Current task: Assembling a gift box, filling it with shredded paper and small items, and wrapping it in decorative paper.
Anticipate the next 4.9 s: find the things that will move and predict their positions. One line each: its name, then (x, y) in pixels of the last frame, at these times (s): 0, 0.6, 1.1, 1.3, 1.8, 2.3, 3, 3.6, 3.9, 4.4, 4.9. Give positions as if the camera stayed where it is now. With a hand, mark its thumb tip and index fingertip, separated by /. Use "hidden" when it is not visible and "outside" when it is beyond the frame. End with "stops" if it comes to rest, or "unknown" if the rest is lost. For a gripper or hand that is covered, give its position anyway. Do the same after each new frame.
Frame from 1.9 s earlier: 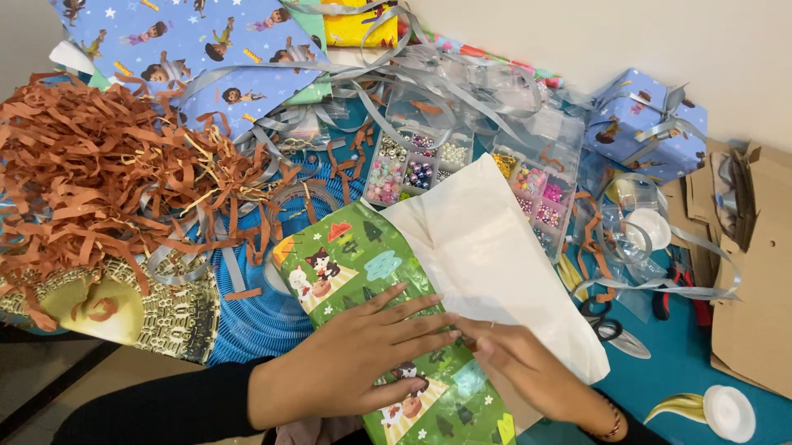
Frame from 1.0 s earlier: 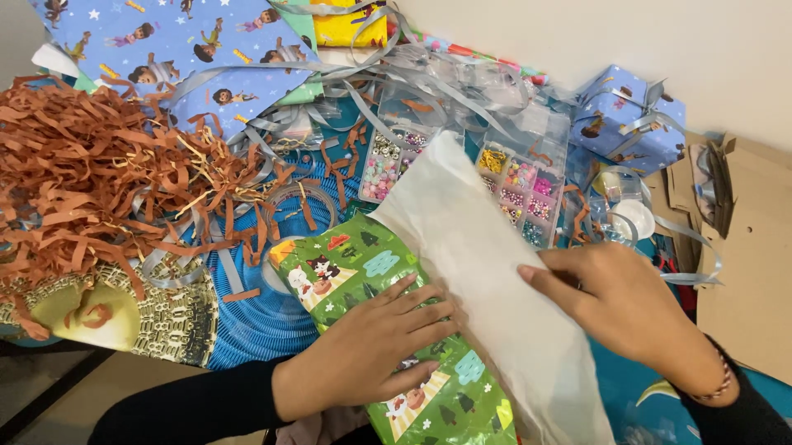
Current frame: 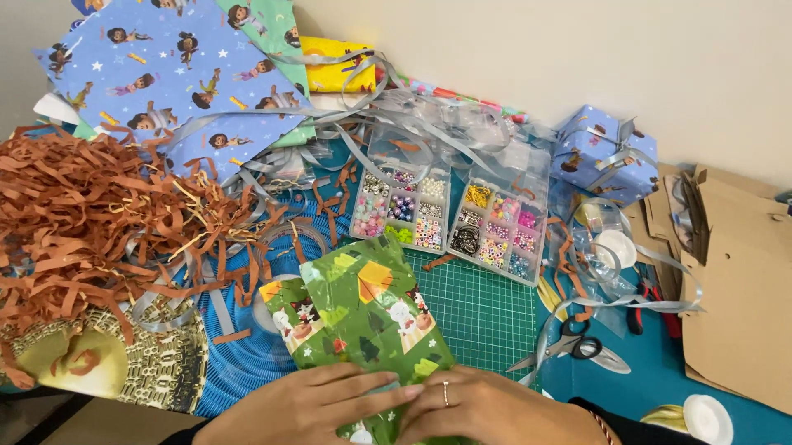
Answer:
green patterned wrapping paper parcel: (371, 340) (406, 356) (430, 343) (431, 340) (432, 325) (437, 330) (440, 334) (426, 341) (428, 345) (426, 340) (430, 337)
left hand: (368, 442)/(402, 397) (420, 422)/(440, 396) (452, 425)/(466, 378) (384, 377)/(435, 330) (401, 294)/(422, 276) (419, 308)/(442, 293) (387, 342)/(432, 300) (397, 403)/(427, 342) (385, 393)/(423, 350) (394, 391)/(415, 352) (439, 410)/(409, 382)
right hand: outside (567, 414)/(536, 395) outside outside/(449, 436) (405, 413)/(421, 340) (403, 395)/(434, 327) (371, 388)/(407, 308) (384, 398)/(420, 330) outside/(441, 388) (445, 406)/(437, 375) (449, 402)/(437, 379)

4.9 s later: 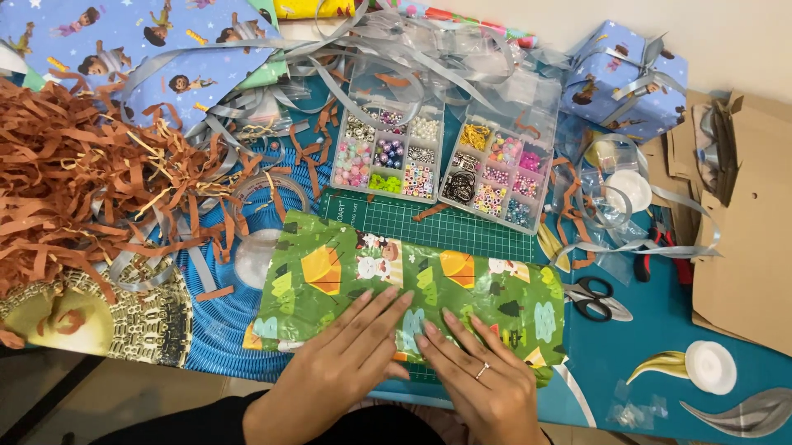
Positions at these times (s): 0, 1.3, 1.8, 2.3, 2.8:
left hand: (419, 371)/(388, 343) (414, 359)/(419, 333) stops
right hand: (430, 362)/(416, 340) (556, 338)/(557, 376) (547, 372)/(534, 344) (530, 349)/(545, 379) (555, 339)/(546, 337)

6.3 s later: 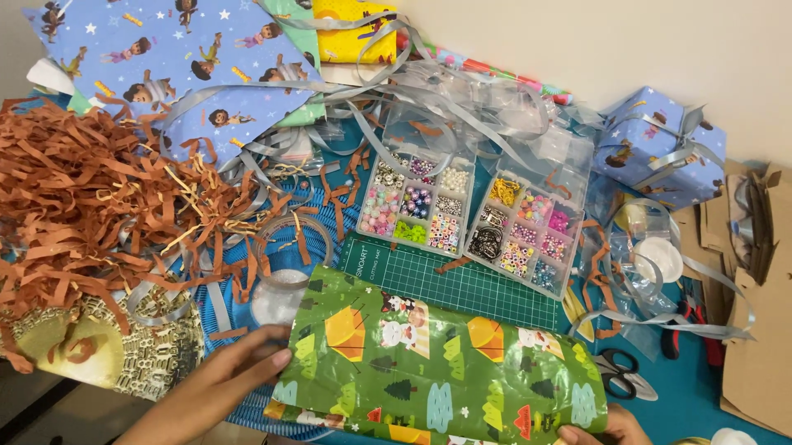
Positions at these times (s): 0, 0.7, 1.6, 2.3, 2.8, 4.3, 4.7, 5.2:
left hand: (286, 354)/(302, 336) (303, 341)/(258, 373) (298, 366)/(297, 291) (432, 419)/(460, 376) (432, 418)/(455, 380) (267, 435)/(291, 409) outside (432, 444)/(462, 412)
right hand: (558, 427)/outside (560, 416)/(596, 438) (562, 406)/(562, 425) (599, 440)/(617, 417) outside/(452, 419) outside/(459, 443) outside/(453, 434) outside

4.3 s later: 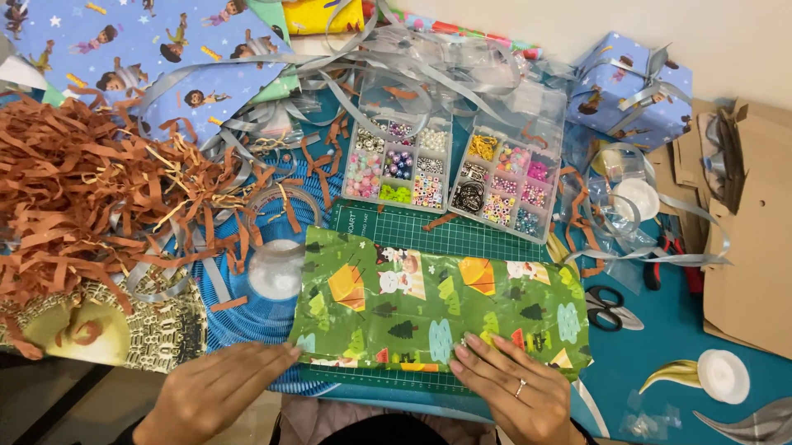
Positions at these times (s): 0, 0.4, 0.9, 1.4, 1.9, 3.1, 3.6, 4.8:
green patterned wrapping paper parcel: (439, 307) (434, 301) (438, 300) (432, 302) (430, 300) (430, 277) stops
black-handled scissors: (598, 307) (598, 307) (598, 307) (598, 307) (604, 301) (753, 356) (789, 355) (714, 160)
roll of clear tape: (286, 216) (286, 216) (286, 216) (286, 216) (286, 216) (290, 215) (283, 193) (512, 180)
left hand: (274, 375)/(293, 350) (358, 429)/(371, 395) (427, 366)/(453, 336) (431, 371)/(457, 338) (423, 377)/(448, 343) (297, 239)/(304, 224) (270, 223)/(266, 201) (468, 214)/(460, 132)
right hand: (469, 388)/(453, 364) (462, 376)/(446, 356) (516, 389)/(496, 364) (548, 370)/(540, 355) (612, 318)/(613, 299) (754, 337)/(742, 334) (742, 336)/(727, 357) (597, 145)/(602, 131)

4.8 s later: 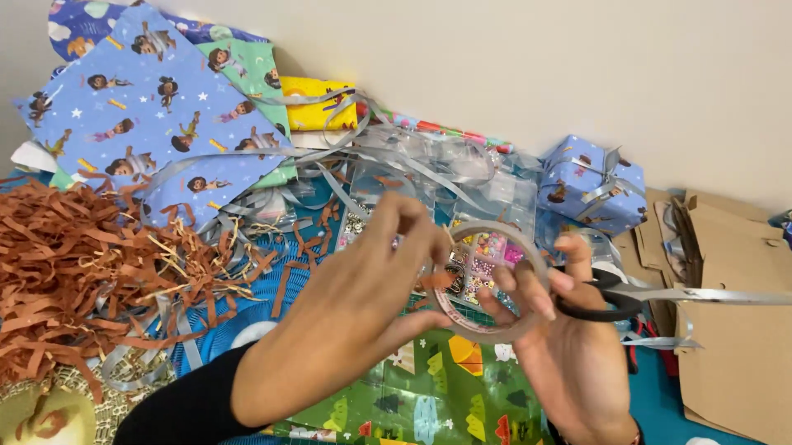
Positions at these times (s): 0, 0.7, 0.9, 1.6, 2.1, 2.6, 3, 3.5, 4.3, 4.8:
black-handled scissors: (650, 295) (647, 272) (623, 266) (687, 307) (608, 289) (604, 311) (608, 307) (587, 310) (579, 305) (585, 303)
roll of clear tape: (488, 282) (508, 272) (494, 281) (447, 238) (472, 281) (476, 321) (521, 329) (496, 326) (482, 312) (488, 314)
small brown paper shred: (436, 281) (271, 147) (209, 186) stops
left hand: (445, 326)/(436, 258) (282, 187)/(226, 85) (409, 234)/(409, 187) (414, 224)/(437, 213) (416, 251)/(441, 236) (443, 290)/(459, 230) (451, 341)/(469, 341) (484, 435)/(461, 369) (448, 373)/(444, 366) (464, 369)/(450, 362)
right hand: (554, 272)/(558, 257) (576, 259)/(577, 255) (557, 264)/(556, 258) (705, 315)/(663, 281) (573, 284)/(510, 255) (555, 323)/(521, 316) (591, 320)/(580, 318) (559, 317)/(525, 283) (552, 305)/(530, 277) (560, 310)/(538, 265)

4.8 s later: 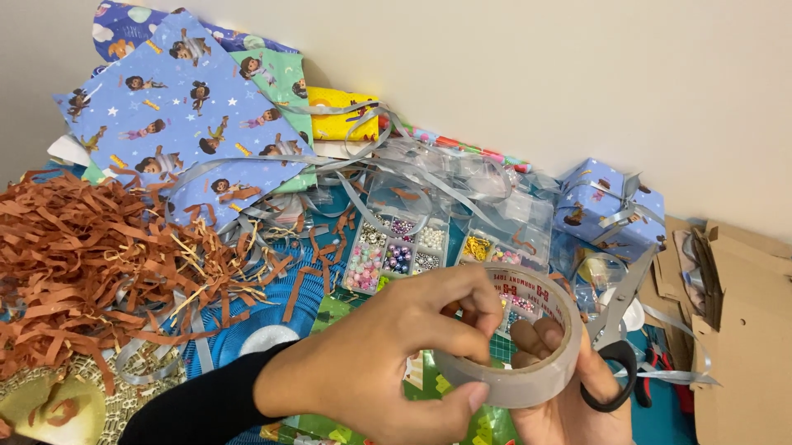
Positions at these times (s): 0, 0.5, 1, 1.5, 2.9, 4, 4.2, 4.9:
black-handled scissors: (608, 331) (598, 330) (604, 325) (609, 321) (645, 396) (646, 387) (644, 383) (718, 384)
roll of clear tape: (507, 335) (504, 326) (508, 334) (523, 331) (500, 290) (489, 352) (489, 353) (531, 367)
left hand: (488, 391)/(473, 382) (454, 374)/(465, 366) (477, 383)/(478, 376) (466, 389)/(503, 376) (523, 365)/(534, 296) (503, 337)/(498, 333) (502, 337)/(502, 335) (520, 386)/(518, 380)
right hand: (579, 336)/(557, 289) (573, 332)/(555, 284) (581, 331)/(558, 285) (595, 325)/(572, 329) (529, 374)/(505, 338) (538, 380)/(486, 382) (547, 376)/(497, 367) (653, 350)/(550, 343)

